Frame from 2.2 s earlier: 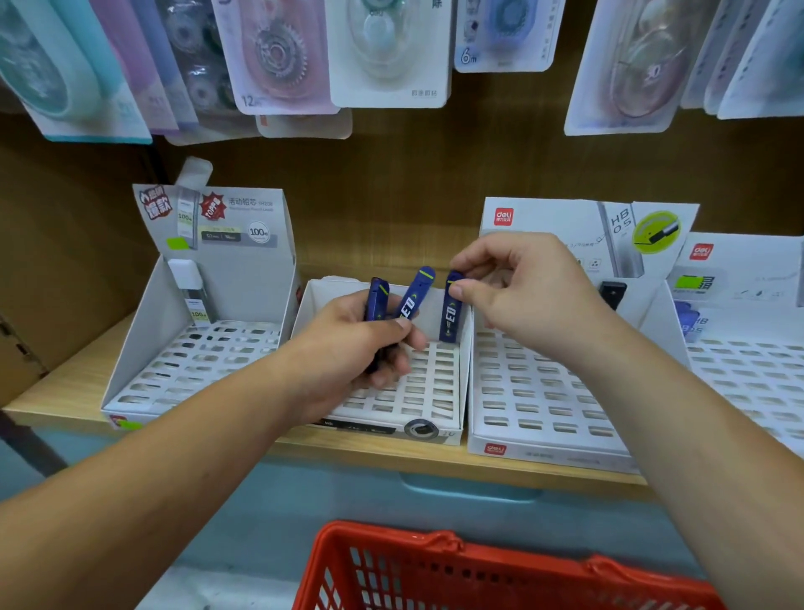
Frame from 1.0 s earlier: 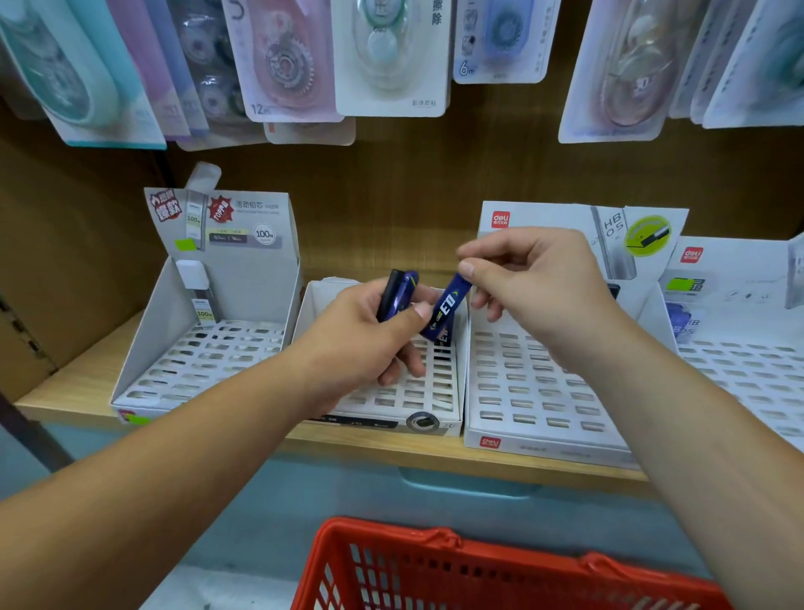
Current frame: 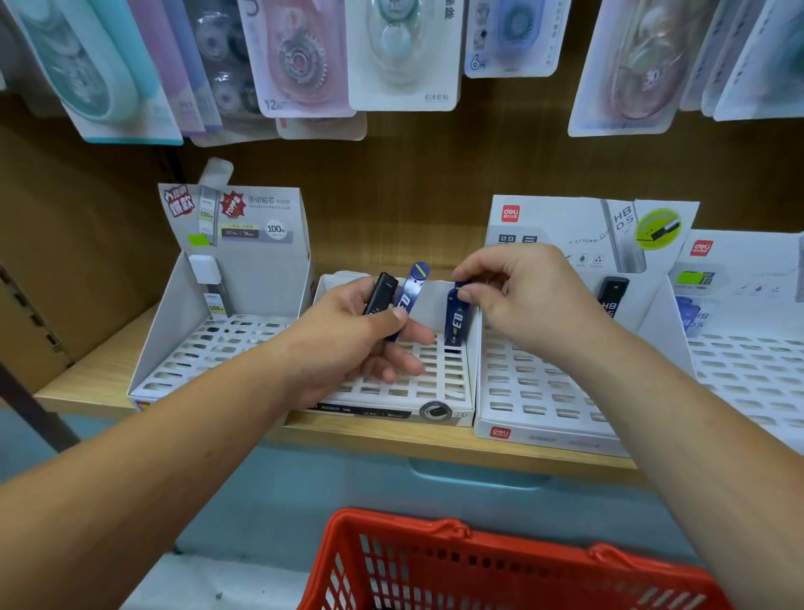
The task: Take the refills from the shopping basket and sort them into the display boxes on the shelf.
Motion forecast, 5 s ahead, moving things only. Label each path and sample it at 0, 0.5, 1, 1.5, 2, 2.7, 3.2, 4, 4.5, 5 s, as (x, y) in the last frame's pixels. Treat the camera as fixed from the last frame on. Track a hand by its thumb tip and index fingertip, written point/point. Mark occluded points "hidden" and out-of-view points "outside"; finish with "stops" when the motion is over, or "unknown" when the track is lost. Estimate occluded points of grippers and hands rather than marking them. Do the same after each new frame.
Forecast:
blue 0.3 lead refill case: (410, 292) (432, 286) (450, 320) (454, 330) (453, 319) stops
black HB lead refill case: (381, 294) (397, 290) (388, 300) (407, 290) (507, 274) (669, 299) (739, 312) (726, 309) (723, 310) (728, 317)
left hand: (406, 307)/(415, 301) (419, 304)/(431, 303) (391, 304)/(415, 298) (411, 299)/(416, 298) (497, 267)/(495, 238) (680, 282)/(679, 264) (715, 290)/(729, 282) (732, 352)/(709, 292) (740, 392)/(709, 294) (731, 388)/(684, 297)
right hand: (462, 286)/(446, 282) (451, 268)/(447, 252) (455, 297)/(448, 292) (456, 312)/(443, 308) (538, 290)/(531, 284) (719, 290)/(729, 282) (753, 315)/(768, 296) (752, 304)/(743, 298) (741, 311)/(748, 307) (745, 286)/(758, 303)

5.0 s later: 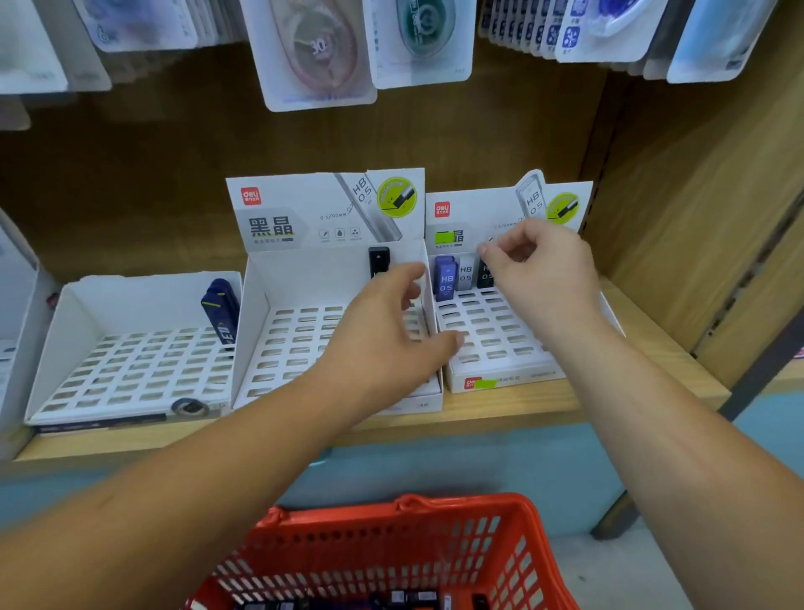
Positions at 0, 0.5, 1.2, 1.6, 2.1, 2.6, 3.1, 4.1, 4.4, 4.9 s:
bunch of clear and blue refill cases: hidden hidden hidden outside outside (325, 597) (277, 585) (126, 491) (129, 481) (169, 483)
bunch of dark blue refill cases: hidden hidden hidden outside outside outside outside (234, 470) (169, 424) (225, 425)
left hand: (461, 336)/(429, 258) (399, 544)/(392, 541) outside/(331, 601) outside/(338, 608) outside outside outside (194, 532)/(197, 519) (191, 520)/(212, 495) (222, 503)/(246, 491)
right hand: (485, 240)/(496, 255) (402, 574)/(437, 597) outside/(389, 596) outside/(397, 595) outside/(401, 604) outside outside (158, 432)/(186, 492) (45, 446)/(145, 414) (117, 453)/(179, 417)

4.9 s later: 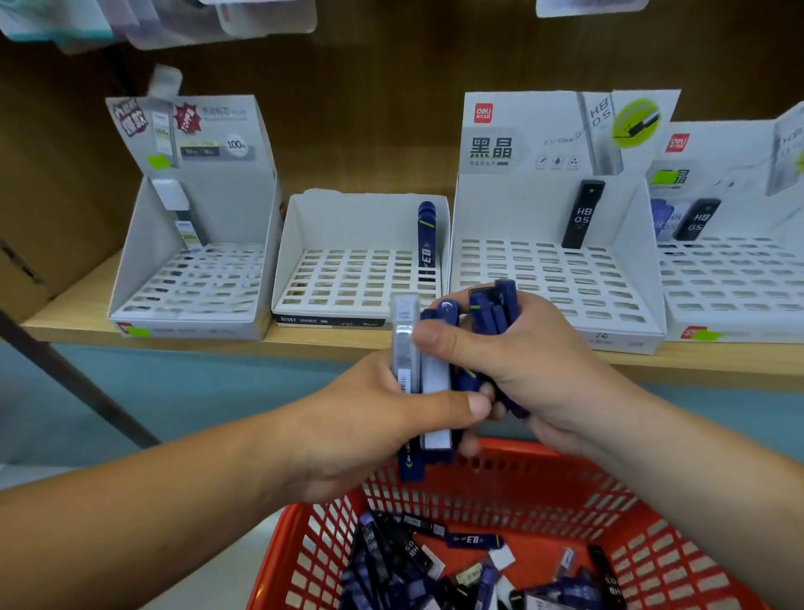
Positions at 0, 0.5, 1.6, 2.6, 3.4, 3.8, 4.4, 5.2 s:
bunch of clear and blue refill cases: (422, 377) (379, 303) (262, 185) (337, 206) (329, 174) (310, 178) (340, 206) (317, 180)
bunch of dark blue refill cases: (496, 330) (515, 287) (399, 107) (455, 201) (416, 209) (453, 206) (469, 186) (481, 196)
blue 0.3 lead refill case: hidden (439, 323) (358, 185) (424, 243) stops
blue 0.3 lead refill case: hidden (377, 381) (250, 275) (355, 264) (367, 226) (382, 231) (399, 227) (406, 189)
left hand: (481, 401)/(489, 397) (433, 319)/(449, 312) (305, 206)/(299, 214) (382, 206)/(380, 204) (380, 168)/(383, 188) (361, 173)/(356, 187) (390, 227)/(382, 219) (373, 200)/(356, 189)
right hand: (419, 336)/(430, 321) (461, 272)/(459, 291) (364, 152)/(366, 139) (427, 228)/(429, 220) (369, 250)/(395, 242) (413, 237)/(420, 234) (430, 210)/(425, 209) (426, 195)/(433, 216)

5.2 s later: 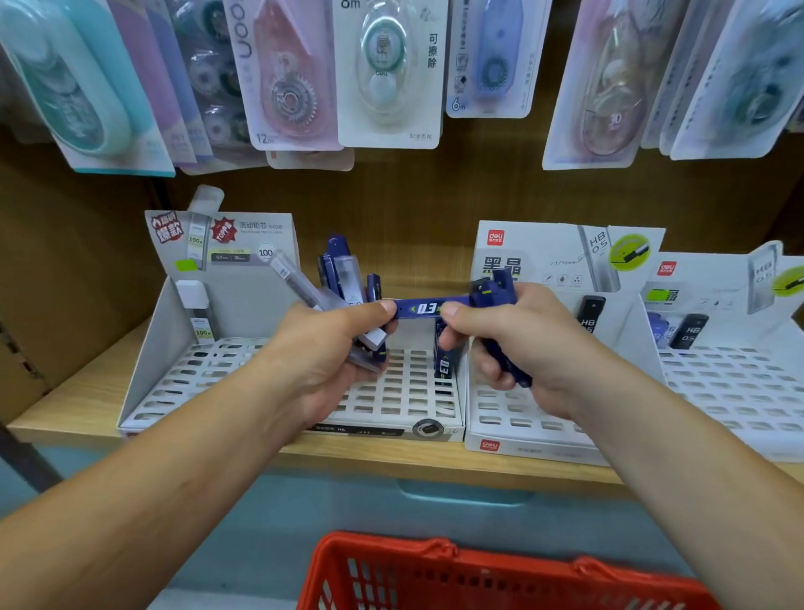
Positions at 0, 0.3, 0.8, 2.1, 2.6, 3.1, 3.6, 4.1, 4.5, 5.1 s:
bunch of clear and blue refill cases: (342, 292) (348, 276) (362, 276) (369, 313) (379, 315) (341, 252) (419, 281) (417, 283) (408, 287) (408, 305)
bunch of dark blue refill cases: (498, 314) (492, 284) (476, 296) (478, 320) (493, 287) (502, 307) (494, 323) (486, 321) (501, 325) (497, 316)
blue 0.3 lead refill case: (430, 308) (434, 334) (444, 332) (445, 355) (447, 362) (447, 362) hidden hidden hidden hidden
blue 0.3 lead refill case: (373, 289) (385, 288) (399, 280) (403, 319) (425, 333) (426, 299) (446, 364) (445, 371) (448, 366) (447, 363)
black HB lead refill case: hidden hidden (459, 288) (461, 313) (475, 280) (481, 305) (478, 318) (485, 319) (490, 320) (485, 310)
left hand: (394, 311)/(378, 301) (404, 311)/(380, 286) (414, 303)/(402, 290) (414, 340)/(408, 329) (424, 345)/(423, 327) (390, 278)/(380, 265) (445, 320)/(442, 301) (447, 326)/(444, 301) (452, 327)/(442, 305) (442, 344)/(447, 313)
right hand: (446, 312)/(450, 328) (438, 311)/(452, 294) (446, 317)/(425, 283) (444, 348)/(447, 339) (452, 306)/(451, 305) (457, 321)/(476, 337) (454, 352)/(467, 350) (433, 352)/(459, 343) (452, 346)/(471, 343) (447, 320)/(465, 331)

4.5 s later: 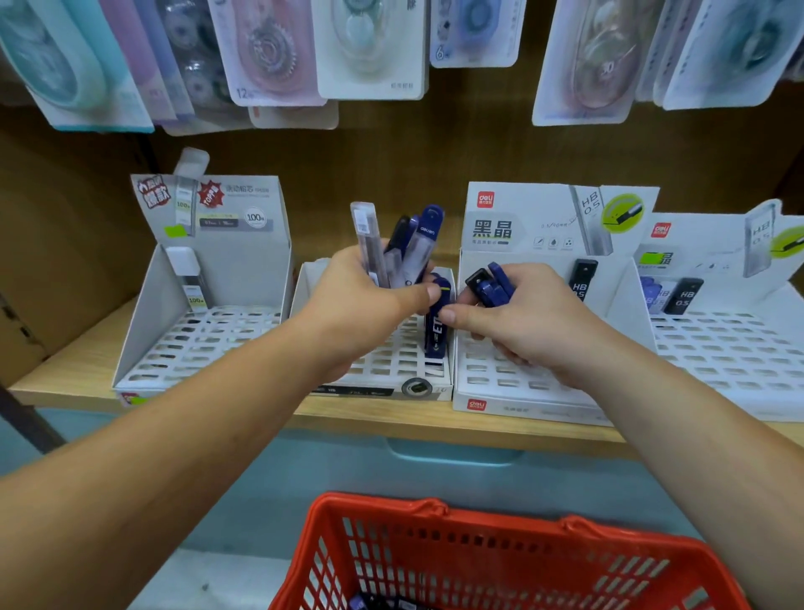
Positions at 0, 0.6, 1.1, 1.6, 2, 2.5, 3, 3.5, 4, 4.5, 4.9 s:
bunch of clear and blue refill cases: (396, 249) (396, 268) (385, 245) (391, 248) (374, 236) (361, 219) (340, 236) (337, 260) (330, 255) (335, 256) (337, 253)
bunch of dark blue refill cases: (490, 287) (484, 276) (510, 283) (501, 279) (511, 285) (509, 264) (527, 249) (492, 252) (482, 266) (471, 285) (474, 285)
black HB lead refill case: (479, 282) (472, 270) (491, 267) (485, 256) (469, 260) (436, 276) (411, 296) (393, 316) (392, 305) stops
blue 0.3 lead refill case: hidden hidden hidden hidden (491, 273) (466, 251) (463, 257) (444, 310) (437, 324) (434, 334) (434, 334)
left hand: (440, 289)/(430, 266) (431, 307)/(436, 276) (428, 274)/(417, 263) (434, 276)/(417, 263) (419, 265)/(405, 258) (407, 252)/(396, 247) (385, 266)/(373, 260) (376, 284)/(361, 273) (374, 281)/(357, 267) (377, 281)/(364, 265) (381, 277)/(366, 261)
right hand: (441, 308)/(460, 307) (434, 281)/(452, 293) (459, 283)/(470, 293) (451, 260)/(470, 285) (471, 280)/(465, 288) (451, 256)/(467, 262) (482, 284)/(476, 281) (448, 287)/(450, 270) (443, 311)/(450, 292) (432, 318)/(435, 305) (433, 295)/(418, 290)

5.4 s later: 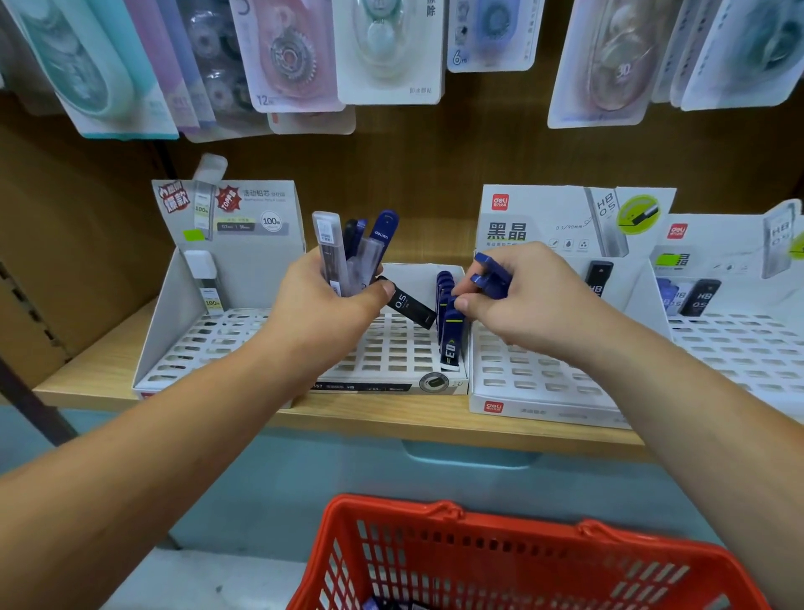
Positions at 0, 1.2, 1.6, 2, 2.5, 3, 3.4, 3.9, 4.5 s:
bunch of clear and blue refill cases: (352, 255) (666, 208) (657, 266) (646, 267) (619, 244) (448, 209) (371, 217) (360, 197) (398, 233)
bunch of dark blue refill cases: (491, 277) outside (800, 277) (775, 282) (743, 237) (547, 240) (488, 242) (498, 241) (492, 274)
black HB lead refill case: (408, 306) (776, 260) (722, 300) (708, 303) stops
blue 0.3 lead refill case: hidden hidden hidden hidden (715, 243) (561, 234) (450, 227) (407, 267) (418, 284)
left hand: (393, 277)/(380, 261) (727, 245)/(695, 234) (713, 300)/(696, 291) (702, 305)/(680, 297) (686, 267)/(692, 255) (509, 246)/(493, 231) (431, 226)/(419, 230) (402, 232)/(388, 206) (415, 263)/(414, 240)
right hand: (459, 298)/(457, 299) (772, 244)/(784, 218) (742, 289)/(750, 276) (724, 291)/(731, 280) (727, 158)/(711, 211) (525, 169)/(524, 229) (424, 221)/(454, 231) (445, 247)/(465, 257) (472, 274)/(476, 277)

